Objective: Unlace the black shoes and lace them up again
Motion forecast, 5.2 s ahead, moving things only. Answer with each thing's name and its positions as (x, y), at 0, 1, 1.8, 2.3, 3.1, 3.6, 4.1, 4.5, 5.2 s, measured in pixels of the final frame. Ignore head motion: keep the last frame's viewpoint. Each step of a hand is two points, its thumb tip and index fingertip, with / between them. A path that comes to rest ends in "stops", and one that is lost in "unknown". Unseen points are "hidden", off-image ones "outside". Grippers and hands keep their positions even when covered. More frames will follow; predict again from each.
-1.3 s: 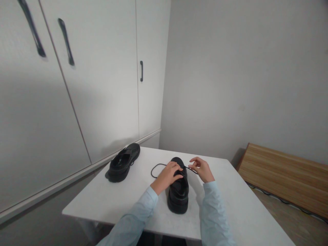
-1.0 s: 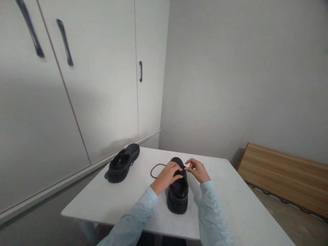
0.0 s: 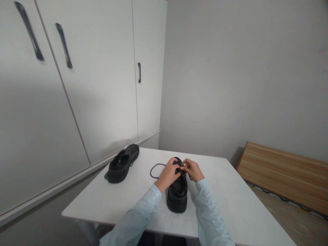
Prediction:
black shoelace: (181, 169) (178, 168) (170, 161) (169, 162) (168, 163) (171, 168) (173, 170) stops
left hand: (179, 173)/(183, 170) (178, 168)/(179, 168) (161, 146)/(161, 148) (159, 147)/(158, 148) (156, 146)/(155, 148) (170, 167)/(170, 167) (172, 171)/(172, 171) (175, 169)/(174, 171) (176, 176)/(174, 161)
right hand: (181, 167)/(182, 166) (178, 176)/(179, 160) (178, 175)/(179, 160) (179, 174)/(179, 160) (178, 174)/(180, 161) (178, 172)/(179, 166) (176, 174)/(175, 173) (174, 173)/(174, 173) (177, 171)/(178, 172)

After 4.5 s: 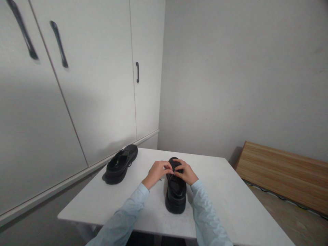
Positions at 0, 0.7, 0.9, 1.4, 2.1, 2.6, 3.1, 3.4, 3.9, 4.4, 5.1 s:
black shoelace: (173, 172) (173, 169) (175, 169) (178, 169) (178, 172) (178, 172) (174, 171) (171, 170) (169, 169) (168, 166) (169, 163)
left hand: (174, 169)/(173, 171) (175, 176)/(173, 162) (175, 176)/(173, 160) (175, 176)/(173, 163) (174, 175)/(173, 163) (173, 173)/(173, 162) (161, 173)/(160, 172) (160, 180)/(160, 176) (160, 176)/(160, 176) (154, 159)/(155, 159) (170, 141)/(173, 142)
right hand: (173, 174)/(173, 173) (176, 171)/(177, 173) (178, 166)/(179, 170) (190, 158)/(190, 162) (192, 160)/(192, 164) (188, 166)/(187, 169) (182, 170)/(182, 167) (186, 161)/(186, 161) (185, 163)/(183, 163) (185, 164)/(182, 163) (186, 160)/(184, 157)

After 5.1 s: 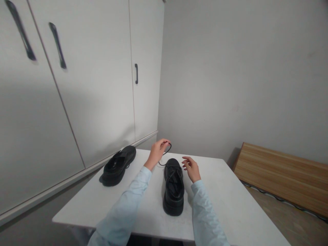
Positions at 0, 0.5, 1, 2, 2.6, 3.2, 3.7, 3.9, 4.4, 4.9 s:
black shoelace: (167, 165) (178, 165) (180, 164) (181, 168) (180, 171) stops
left hand: (168, 143)/(171, 143) (184, 159)/(185, 158) (177, 160)/(179, 159) (177, 166)/(178, 168) (176, 168)/(176, 171) (177, 167)/(178, 170) (176, 168)/(177, 173) (175, 168)/(177, 173) stops
right hand: (184, 162)/(182, 158) (184, 158)/(181, 158) (189, 157)/(189, 158) (187, 168)/(186, 168) (183, 171)/(181, 171) (183, 169)/(181, 169) (182, 170)/(180, 169) (182, 170)/(180, 169) stops

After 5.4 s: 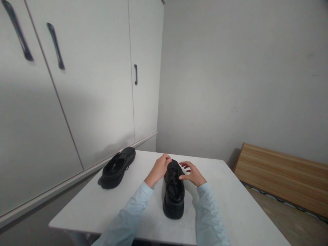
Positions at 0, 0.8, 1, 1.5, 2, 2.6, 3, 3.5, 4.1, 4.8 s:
black shoelace: (176, 172) (176, 169) (176, 169) (176, 169) (174, 169) (172, 168) (166, 164) (164, 166) (167, 166) (170, 171)
left hand: (170, 159)/(171, 162) (170, 156)/(169, 160) (169, 156)/(169, 159) (167, 154)/(167, 157) (160, 151)/(160, 153) (153, 150)/(153, 151) (141, 145)/(142, 147) (138, 147)/(138, 150) (158, 154)/(157, 152) (166, 170)/(168, 172)
right hand: (179, 178)/(180, 164) (181, 166)/(181, 163) (180, 167)/(180, 163) (178, 165)/(179, 168) (180, 165)/(181, 166) (181, 168)/(182, 172) (179, 172)/(179, 168) (177, 179)/(176, 166) (176, 176)/(175, 167) (175, 168)/(173, 173)

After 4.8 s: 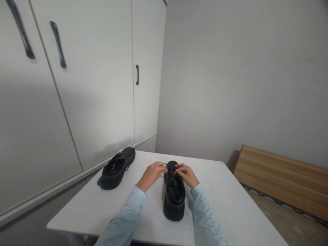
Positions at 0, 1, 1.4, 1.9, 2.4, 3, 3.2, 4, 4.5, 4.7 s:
black shoelace: (171, 172) (172, 176) (172, 176) (174, 173) (175, 171) (180, 170) (181, 170) (180, 171) (179, 174) (178, 175)
left hand: (167, 171)/(169, 173) (170, 174)/(170, 174) (170, 173)/(171, 173) (166, 169)/(169, 166) (166, 170)/(169, 169) (171, 172)/(173, 168) (174, 177)/(177, 168) stops
right hand: (176, 170)/(174, 174) (173, 173)/(171, 175) (173, 175)/(172, 175) (180, 166)/(180, 170) (188, 161)/(186, 164) (204, 159)/(203, 161) (208, 160)/(207, 161) (188, 167)/(188, 167) (179, 175)/(183, 176) (178, 175)/(182, 177)

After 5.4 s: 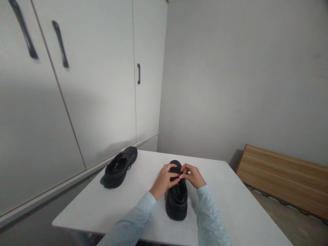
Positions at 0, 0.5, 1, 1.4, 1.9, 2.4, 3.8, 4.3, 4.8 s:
left hand: (180, 179)/(181, 177) (181, 178)/(181, 178) (179, 176)/(180, 177) (167, 163)/(168, 165) (166, 163)/(167, 165) (166, 164)/(166, 166) (172, 167)/(170, 169) (169, 167)/(167, 170) (174, 169)/(174, 169)
right hand: (178, 175)/(181, 173) (177, 175)/(180, 173) (179, 181)/(180, 165) (180, 181)/(179, 168) (180, 181)/(179, 168) (180, 180)/(179, 169) (181, 166)/(182, 169) (183, 168)/(185, 171) (181, 167)/(184, 169)

